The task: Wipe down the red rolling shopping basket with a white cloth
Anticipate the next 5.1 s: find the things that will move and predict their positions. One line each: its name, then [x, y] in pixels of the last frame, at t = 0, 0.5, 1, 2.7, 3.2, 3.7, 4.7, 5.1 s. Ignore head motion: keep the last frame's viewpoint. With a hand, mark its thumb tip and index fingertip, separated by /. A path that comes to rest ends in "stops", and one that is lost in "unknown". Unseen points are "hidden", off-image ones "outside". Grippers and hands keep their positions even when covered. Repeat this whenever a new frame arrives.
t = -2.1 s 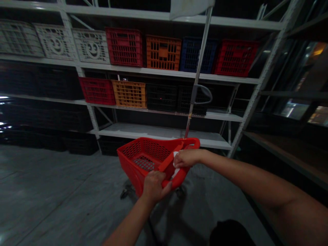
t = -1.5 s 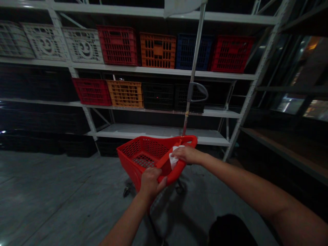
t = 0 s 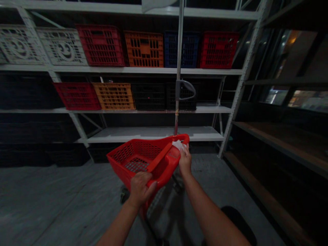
red rolling shopping basket: [146, 165] [145, 166] [144, 170] [142, 166] [140, 167] [140, 166] [144, 162] [138, 166]
white cloth: [178, 146] [185, 145] hidden hidden [171, 145] [174, 151] [174, 164] [160, 156]
left hand: [155, 181]/[153, 182] [147, 188]/[146, 190] [127, 189]/[129, 192] [140, 176]/[131, 177] [140, 176]/[130, 178] [135, 175]/[125, 176] [125, 165]/[123, 156] [156, 173]/[148, 179]

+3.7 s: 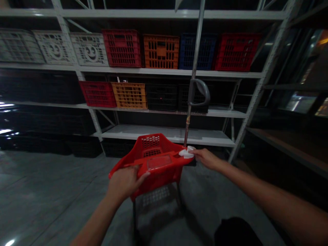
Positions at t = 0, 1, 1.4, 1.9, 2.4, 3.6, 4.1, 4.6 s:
red rolling shopping basket: [153, 164] [157, 161] [152, 163] [148, 167] [159, 170] [175, 170] [172, 175] [171, 182]
white cloth: [187, 152] [185, 166] [173, 156] [161, 139] [165, 161] [169, 156] [148, 156] [150, 150]
left hand: [149, 172]/[139, 171] [140, 161]/[138, 152] [169, 172]/[160, 178] [159, 182]/[150, 187] [158, 180]/[150, 186] [154, 166]/[147, 173] [138, 173]/[133, 180] [128, 181]/[124, 188]
right hand: [194, 156]/[185, 155] [186, 169]/[182, 162] [179, 156]/[175, 154] [163, 140]/[170, 139] [166, 159]/[172, 157] [170, 158]/[166, 154] [151, 160]/[145, 157] [149, 150]/[148, 149]

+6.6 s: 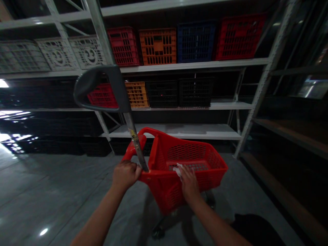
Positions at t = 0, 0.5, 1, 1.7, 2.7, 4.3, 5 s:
white cloth: [178, 171] [187, 167] [210, 165] [193, 166] [169, 177] [192, 235] [170, 219]
left hand: [140, 165]/[134, 172] [139, 162]/[133, 168] [139, 160]/[132, 166] [136, 154]/[131, 159] [140, 182]/[136, 170] [189, 237]/[190, 236] [170, 208]/[166, 210]
right hand: [181, 176]/[176, 166] [190, 172]/[184, 164] [209, 172]/[205, 164] [197, 173]/[191, 164] [173, 193]/[167, 188] [180, 159]/[182, 161] [175, 208]/[168, 201]

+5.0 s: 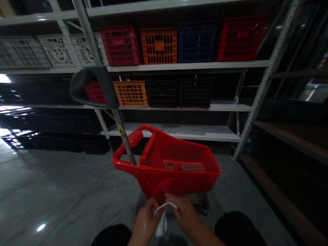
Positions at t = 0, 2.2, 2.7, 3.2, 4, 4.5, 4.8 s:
white cloth: [163, 220] [170, 205] [172, 196] [174, 187] [157, 170] [163, 173] [138, 166]
right hand: [169, 208]/[162, 202] [172, 197]/[168, 190] unknown

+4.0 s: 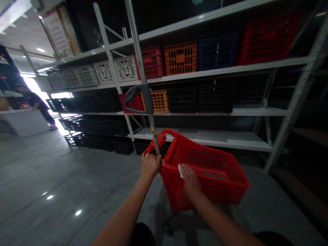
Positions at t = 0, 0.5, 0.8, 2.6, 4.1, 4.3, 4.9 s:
red rolling shopping basket: [200, 174] [199, 176] [196, 170] [179, 159] hidden [181, 166] [178, 169]
white cloth: [181, 171] [187, 174] [165, 165] [200, 188] [210, 180] [224, 172] [203, 187]
left hand: [161, 156]/[158, 160] [161, 156]/[158, 160] [162, 154]/[158, 157] [192, 175]/[179, 170] unknown
right hand: [186, 177]/[179, 166] [193, 181]/[184, 169] [170, 171]/[165, 160] [207, 196]/[199, 184] [218, 190]/[209, 181] [231, 181]/[222, 170] [209, 195]/[200, 185]

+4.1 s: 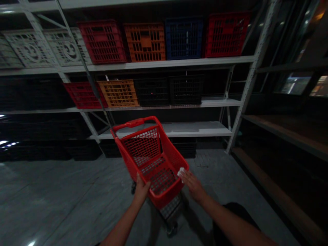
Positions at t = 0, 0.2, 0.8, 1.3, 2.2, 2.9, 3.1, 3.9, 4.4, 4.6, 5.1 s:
red rolling shopping basket: hidden [153, 164] [149, 168] [147, 168] [145, 172] [144, 173] [145, 173] [147, 170] [150, 165] stops
white cloth: [181, 173] [193, 162] [173, 182] [170, 189] [169, 158] [164, 161] [155, 176] [192, 137] [205, 135] [205, 143] [189, 155]
right hand: [188, 181]/[180, 174] [199, 169]/[191, 161] [179, 188]/[171, 181] [176, 198]/[166, 192] [170, 166]/[164, 160] [165, 169]/[159, 163] [153, 188]/[147, 180] [195, 143]/[190, 135] [206, 143]/[200, 134] [201, 151]/[203, 140] [189, 159]/[189, 148]

